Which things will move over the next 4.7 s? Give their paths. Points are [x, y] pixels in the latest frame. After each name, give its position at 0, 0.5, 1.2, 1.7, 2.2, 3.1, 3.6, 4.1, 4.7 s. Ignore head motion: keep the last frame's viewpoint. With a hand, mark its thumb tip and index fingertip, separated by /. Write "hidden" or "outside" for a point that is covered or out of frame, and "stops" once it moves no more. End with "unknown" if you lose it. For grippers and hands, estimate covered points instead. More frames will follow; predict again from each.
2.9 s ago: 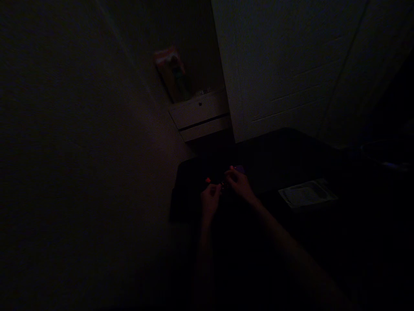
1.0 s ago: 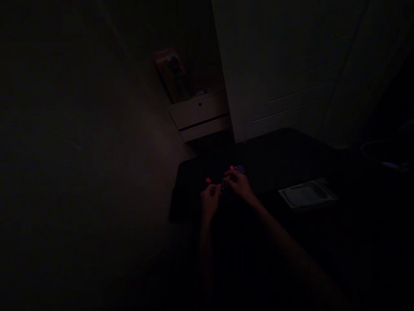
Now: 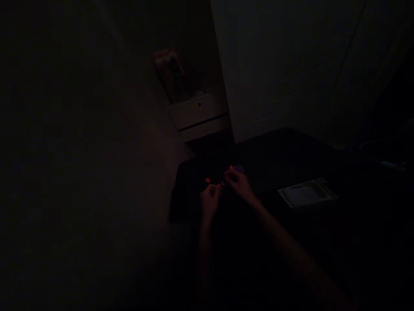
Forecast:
right hand: [226, 178]/[223, 175] [227, 178]/[225, 174] [227, 178]/[224, 174] [225, 179]/[224, 175] [227, 179]/[225, 177] [219, 186]/[216, 187] [219, 185]/[220, 188] [221, 186]/[220, 186] [226, 180]/[225, 181]

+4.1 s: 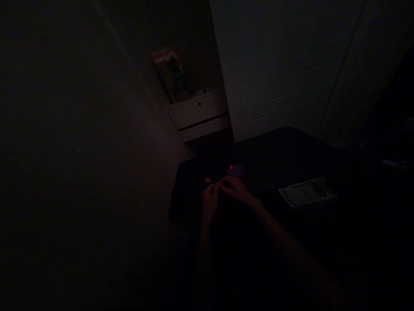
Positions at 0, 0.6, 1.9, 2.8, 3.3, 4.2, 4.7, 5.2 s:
right hand: [220, 187]/[219, 187] [224, 181]/[224, 181] [227, 173]/[227, 175] [226, 178]/[225, 177] stops

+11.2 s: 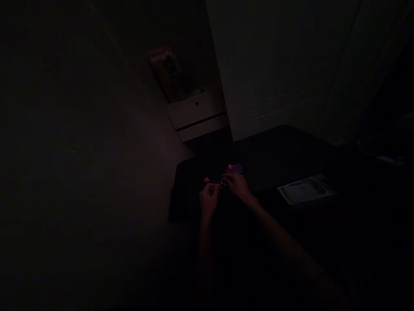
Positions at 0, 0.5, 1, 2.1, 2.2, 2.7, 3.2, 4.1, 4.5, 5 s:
right hand: [223, 178]/[219, 176] [224, 177]/[219, 175] [216, 184]/[215, 185] [218, 185]/[221, 186] [219, 184]/[221, 186] [220, 182]/[222, 184] [226, 171]/[226, 175] [223, 174]/[225, 177] [225, 172]/[228, 178] [226, 171]/[224, 174]

